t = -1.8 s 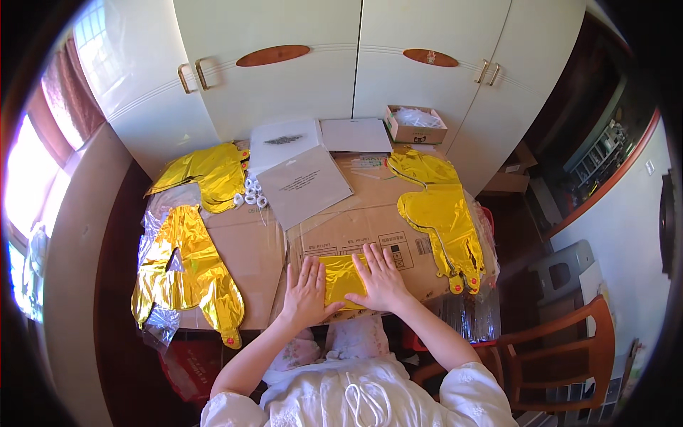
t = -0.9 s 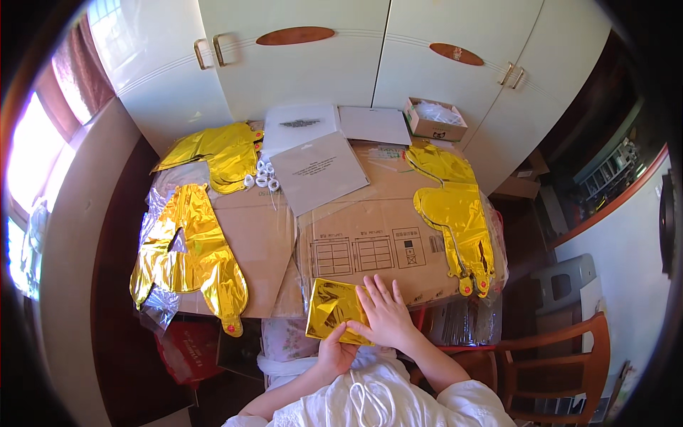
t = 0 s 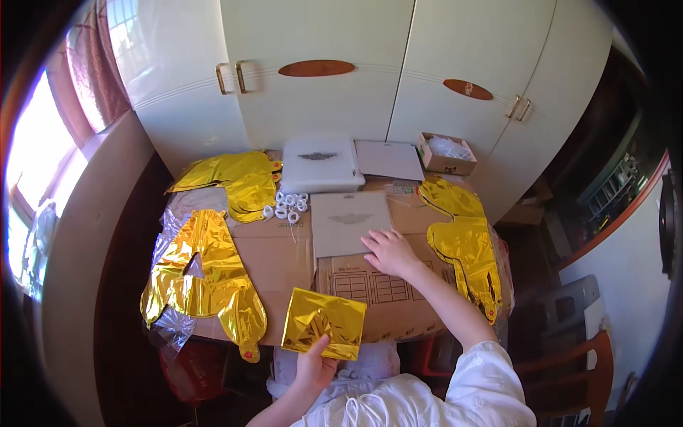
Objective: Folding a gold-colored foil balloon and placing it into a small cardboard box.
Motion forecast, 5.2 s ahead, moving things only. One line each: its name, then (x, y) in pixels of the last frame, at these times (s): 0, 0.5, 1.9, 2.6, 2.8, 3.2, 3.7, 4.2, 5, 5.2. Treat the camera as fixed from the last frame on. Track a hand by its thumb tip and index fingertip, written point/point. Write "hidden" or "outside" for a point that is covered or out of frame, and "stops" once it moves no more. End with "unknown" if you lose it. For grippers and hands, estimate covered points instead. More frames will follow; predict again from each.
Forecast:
folded gold foil balloon: (323, 323) (330, 321) (358, 337) (353, 296) (357, 291) (361, 292) (361, 288) (362, 288) (363, 291) (356, 289)
clear packaging bag with white card: (350, 223) (364, 260) (366, 266) (367, 280) (367, 279) (368, 281) (365, 281) stops
left hand: (325, 337)/(324, 323) (330, 330)/(329, 318) (355, 347)/(359, 334) (354, 308)/(359, 301) (356, 303)/(363, 299) (347, 317)/(354, 308) (344, 325)/(354, 319) (348, 302)/(352, 279) (350, 300)/(352, 272) (351, 300)/(351, 271)
right hand: (368, 257)/(364, 238) (382, 297)/(382, 287) (370, 295)/(378, 292) (364, 316)/(364, 312) (364, 313)/(366, 309) (366, 316)/(366, 312) (364, 320)/(364, 315) (370, 325)/(366, 317) (377, 317)/(375, 302) (360, 287)/(374, 262)

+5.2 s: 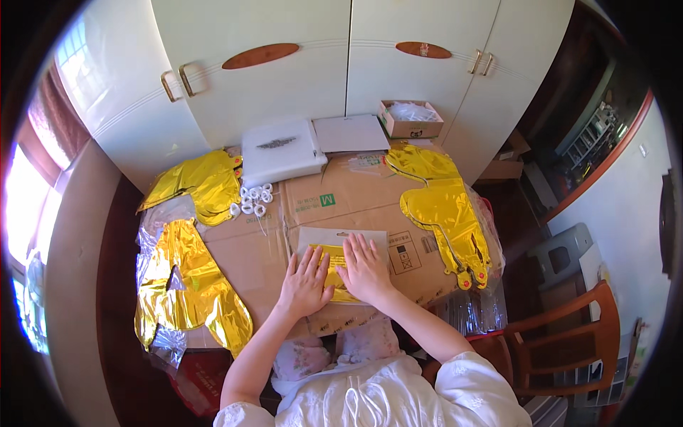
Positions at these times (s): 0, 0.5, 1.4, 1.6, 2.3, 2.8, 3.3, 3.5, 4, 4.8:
small white ribbon coil: hidden hidden hidden (247, 207) (275, 248) (311, 320) (244, 255) stops
left hand: (332, 285)/(327, 256) (333, 277)/(322, 248) (339, 287)/(318, 245) (318, 281)/(307, 246) (276, 262)/(274, 261) (309, 325)/(311, 316) (247, 268)/(245, 261) (281, 282)/(279, 266) (338, 327)/(330, 292) (316, 345)/(312, 343)
right hand: (338, 270)/(348, 243) (335, 276)/(346, 241) (343, 277)/(339, 250) (343, 278)/(340, 252) (350, 301)/(342, 288) (351, 300)/(340, 286) (344, 323)/(340, 289) (344, 323)/(341, 289) (376, 181)/(377, 176) (343, 324)/(332, 313)

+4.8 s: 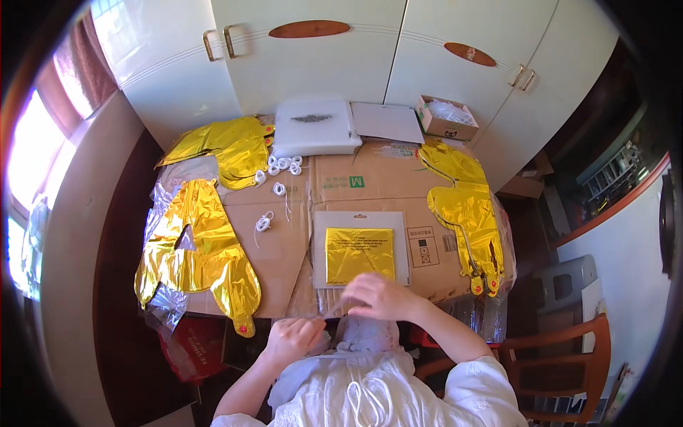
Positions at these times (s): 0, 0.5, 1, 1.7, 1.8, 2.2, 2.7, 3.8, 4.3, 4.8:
folded gold foil balloon: (360, 255) (360, 255) (360, 256) (358, 256) (358, 256) (357, 258) (357, 256) (362, 268) stops
clear packaging bag with white card: (360, 249) (360, 249) (361, 249) (358, 250) (358, 250) (357, 251) (357, 250) (360, 262) stops
left hand: (323, 326)/(320, 323) (323, 322)/(317, 329) (327, 301)/(322, 301) (378, 310)/(382, 304) (392, 303)/(395, 299) (404, 304)/(405, 298) (407, 301)/(403, 297) (299, 327)/(294, 309) (283, 336)/(279, 308) (311, 326)/(323, 307)
right hand: (354, 309)/(346, 295) (352, 289)/(344, 271) (352, 290)/(345, 273) (391, 277)/(380, 268) (394, 281)/(384, 273) (399, 282)/(385, 273) (397, 282)/(384, 273) (405, 287)/(390, 283) (409, 297)/(393, 293) (397, 319)/(389, 297)

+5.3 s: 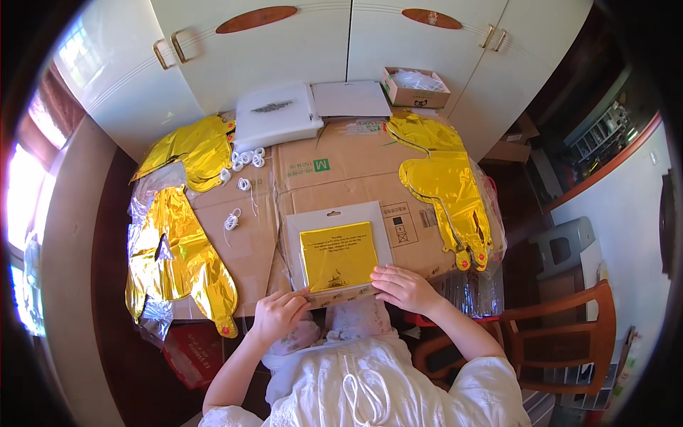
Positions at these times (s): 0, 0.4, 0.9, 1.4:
left hand: (307, 305)/(301, 303) (305, 292)/(299, 293) (307, 284)/(294, 283) (312, 289)/(292, 287)
right hand: (378, 295)/(376, 282) (376, 281)/(382, 279) (377, 273)/(387, 260) (378, 281)/(393, 256)

